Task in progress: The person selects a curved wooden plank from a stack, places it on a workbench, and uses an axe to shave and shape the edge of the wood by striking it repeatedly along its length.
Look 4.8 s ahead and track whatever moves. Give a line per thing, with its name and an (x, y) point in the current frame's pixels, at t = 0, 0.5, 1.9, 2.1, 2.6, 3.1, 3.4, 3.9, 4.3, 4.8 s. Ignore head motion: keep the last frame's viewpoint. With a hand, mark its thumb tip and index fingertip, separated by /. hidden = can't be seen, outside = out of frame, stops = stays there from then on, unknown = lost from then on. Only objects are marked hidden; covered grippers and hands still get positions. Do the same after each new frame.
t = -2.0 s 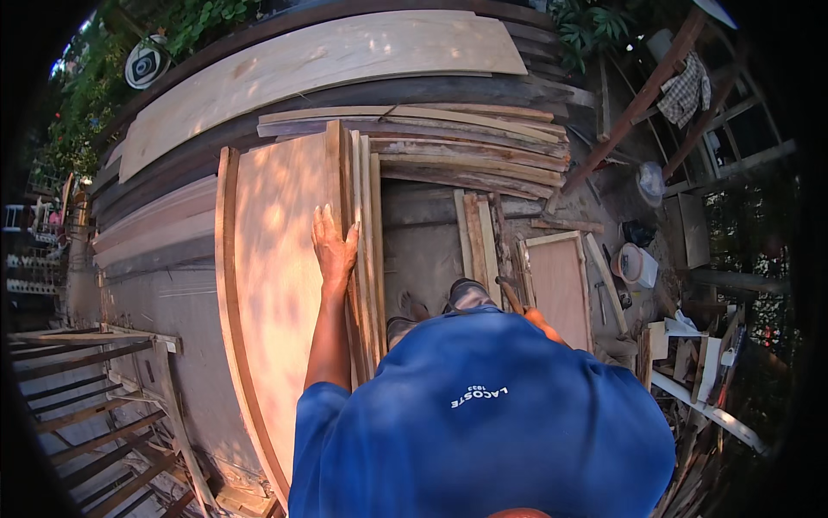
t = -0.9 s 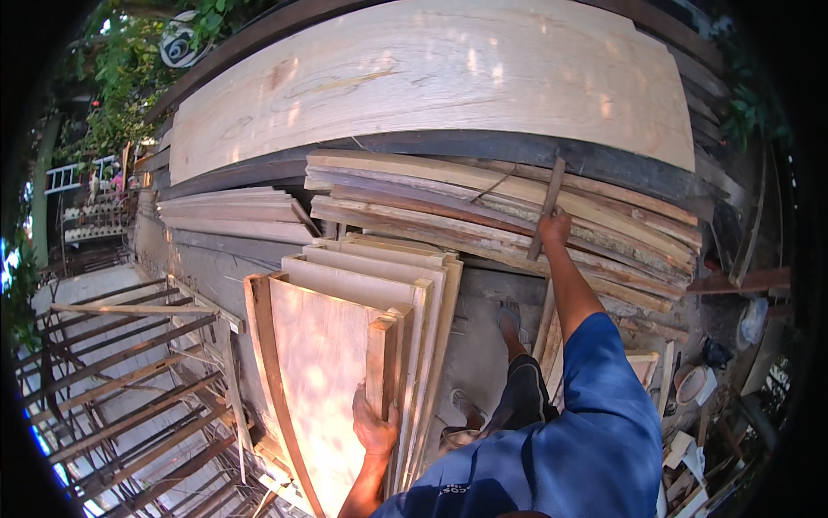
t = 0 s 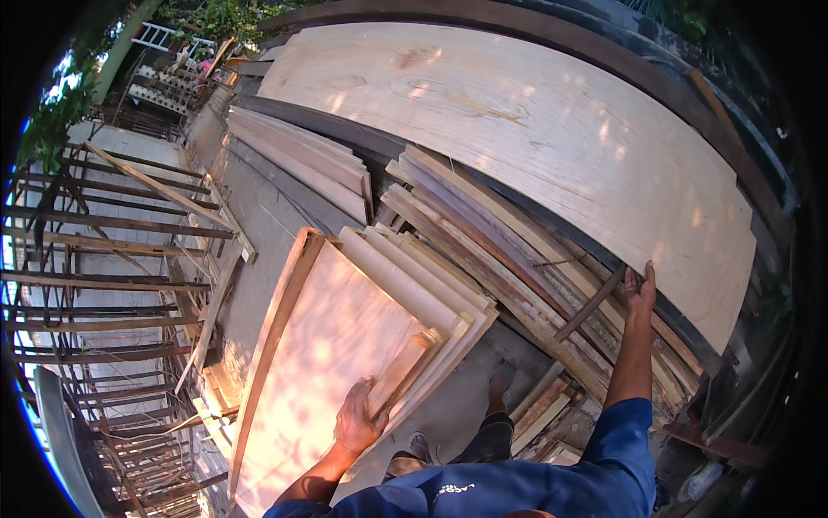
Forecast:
long pale plywood sheet: (537, 123) (514, 237) outside hidden hidden hidden hidden hidden (45, 321) (172, 397)
left hand: (384, 410)/(370, 381) (427, 408)/(408, 371) (589, 367)/(636, 236) unknown
right hand: (649, 260)/(642, 262) (584, 357)/(573, 355) (676, 455)/(681, 424) (687, 506)/(704, 457) unknown

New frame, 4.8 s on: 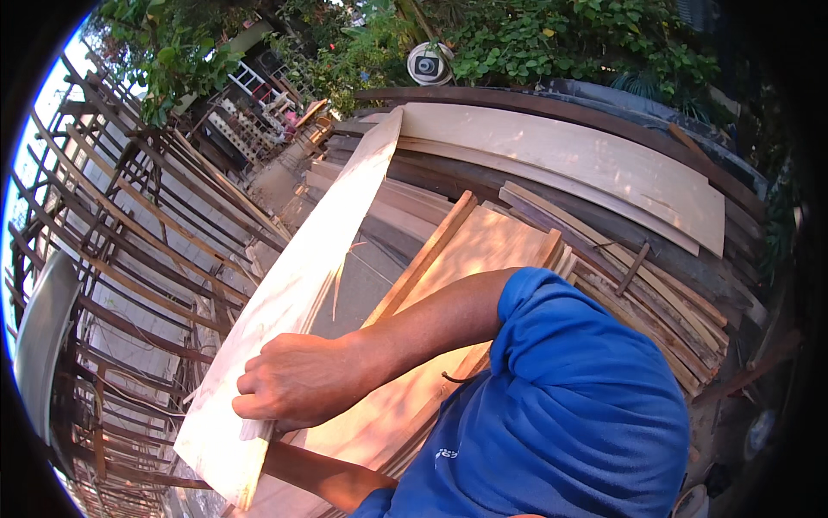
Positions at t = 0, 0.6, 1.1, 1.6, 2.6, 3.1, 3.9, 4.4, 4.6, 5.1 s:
long pale plywood sheet: (295, 287) (382, 318) (393, 314) (398, 338) (390, 295) (388, 294) (391, 293) (363, 267) (330, 268) (383, 262)
left hand: (203, 428)/(211, 396) (368, 483)/(377, 478) (389, 493)/(397, 489) (404, 510)/(410, 495) (411, 489)/(415, 502) (407, 488)/(414, 499) (355, 489)/(370, 488) (297, 490)/(311, 500) (272, 501)/(273, 511) (267, 506)/outside
right hand: (286, 419)/(270, 398) (433, 291)/(441, 308) (435, 310)/(445, 321) (439, 310)/(447, 318) (434, 319)/(442, 324) (435, 320)/(442, 326) (425, 311)/(426, 315) (410, 301)/(410, 311) (396, 293)/(398, 310) (421, 162)/(406, 176)

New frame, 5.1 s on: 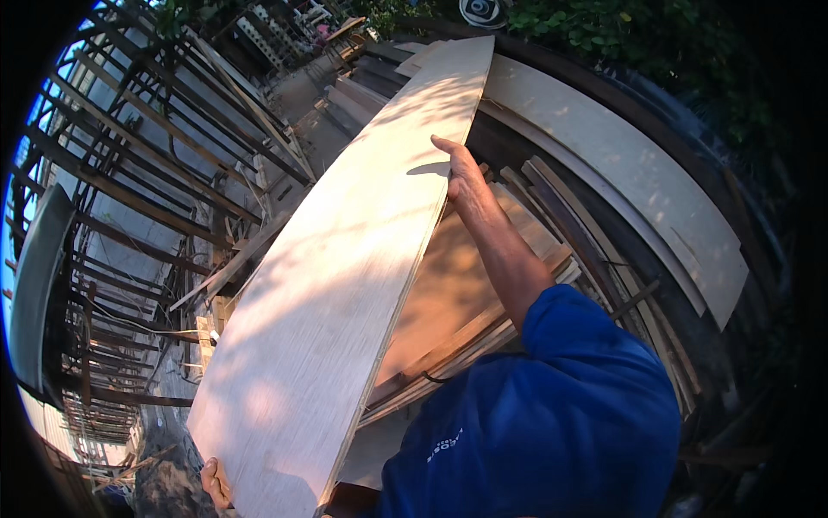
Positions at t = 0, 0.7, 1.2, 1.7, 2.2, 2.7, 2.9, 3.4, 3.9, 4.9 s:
long pale plywood sheet: (356, 259) (332, 273) (301, 305) (316, 295) (337, 345) (322, 357) (334, 354) (340, 357) (351, 353) (364, 339)
left hand: (220, 471)/(213, 475) (276, 440)/(275, 418) (219, 475)/(218, 462) (217, 479)/(219, 470) (263, 476)/(260, 469) (239, 495)/(240, 485) (244, 496)/(244, 487) (255, 492)/(257, 485) (257, 490)/(264, 488) (256, 381)/(245, 380)
right hand: (436, 132)/(417, 141) (337, 296)/(336, 294) (336, 343)/(332, 344) (366, 220)/(363, 233) (373, 235)/(371, 239) (338, 303)/(338, 305) (331, 336)/(333, 337) (326, 381)/(326, 381) (323, 413)/(332, 419) (381, 341)/(383, 341)

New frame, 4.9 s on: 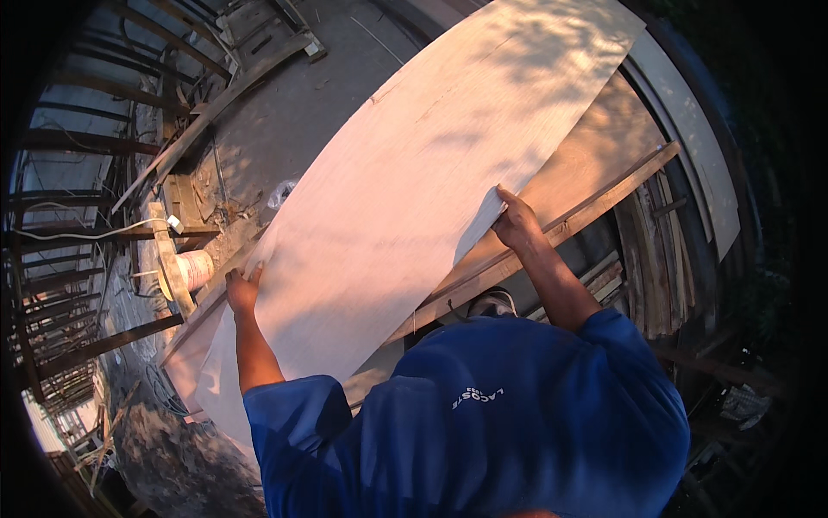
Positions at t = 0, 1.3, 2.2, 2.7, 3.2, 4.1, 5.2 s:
long pale plywood sheet: (408, 194) (413, 173) (435, 196) (435, 196) (435, 196) (526, 136) (560, 152)
left hand: (265, 263)/(244, 266) (202, 270)/(209, 288) (186, 270)/(174, 273) (307, 264)/(283, 248) (336, 237)/(310, 223) (525, 80)/(501, 60) (524, 75)/(502, 82)
right hand: (504, 187)/(495, 189) (491, 212)/(483, 213) (473, 313)/(480, 332) (509, 353)/(512, 360) (560, 361)/(554, 363) (635, 285)/(629, 287) (687, 126)/(687, 138)

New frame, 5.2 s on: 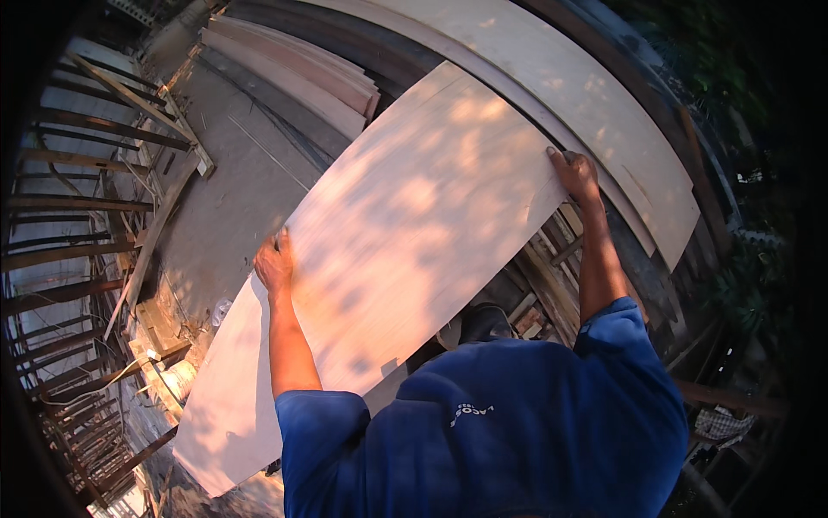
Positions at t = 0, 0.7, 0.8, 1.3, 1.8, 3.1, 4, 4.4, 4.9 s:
wooden-handled axe: (568, 250) (568, 250) (568, 250) (568, 250) (568, 250) (587, 224) (291, 352) (245, 373) (247, 358)
long pale plywood sheet: (375, 265) (344, 294) (332, 297) (318, 319) (323, 322) (253, 309) stops
left hand: (284, 230)/(276, 239) (250, 269)/(249, 276) (247, 274)/(246, 281) (230, 293)/(230, 296) (229, 283)/(223, 287) (262, 294)/(250, 294) (336, 459)/(330, 458) (436, 453)/(443, 450) (418, 449)/(424, 447)
right hand: (551, 151)/(561, 162) (502, 207)/(526, 208) (497, 213)/(521, 211) (485, 243)/(505, 229) (523, 235)/(517, 229) (570, 241)/(570, 247) (330, 359)/(314, 336) (270, 370)/(258, 356) (271, 358)/(259, 345)

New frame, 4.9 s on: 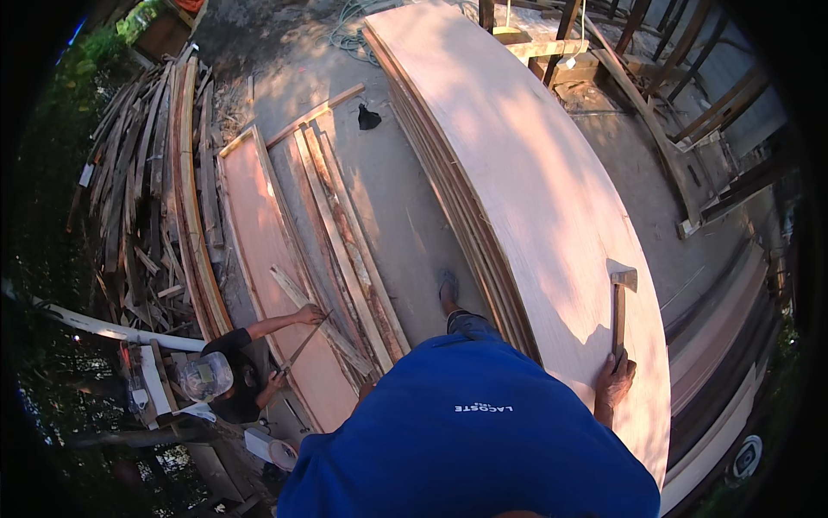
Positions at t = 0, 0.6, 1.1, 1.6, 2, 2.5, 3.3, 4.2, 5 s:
wooden-handled axe: (618, 319) (507, 134) (441, 61) (420, 35) (429, 36) (425, 41) (446, 73) (506, 136) (506, 136)
small black plastic bag: (369, 118) (369, 118) (369, 118) (369, 118) (360, 119) (345, 111) (355, 34) (467, 68) (468, 103)
left hand: (393, 385)/(388, 385) (339, 220)/(336, 217) (329, 256)/(324, 264) (366, 122)/(362, 120) (367, 122)/(361, 123) (342, 110)/(343, 111) (335, 19)/(345, 7) (444, 56)/(475, 44) (441, 74)/(463, 78)
right hand: (612, 356)/(625, 349) (511, 164)/(523, 155) (448, 79)/(461, 75) (416, 45)/(429, 44) (418, 45)/(432, 46) (418, 51)/(432, 48) (450, 86)/(459, 85) (466, 64)/(462, 62) (469, 110)/(468, 116)

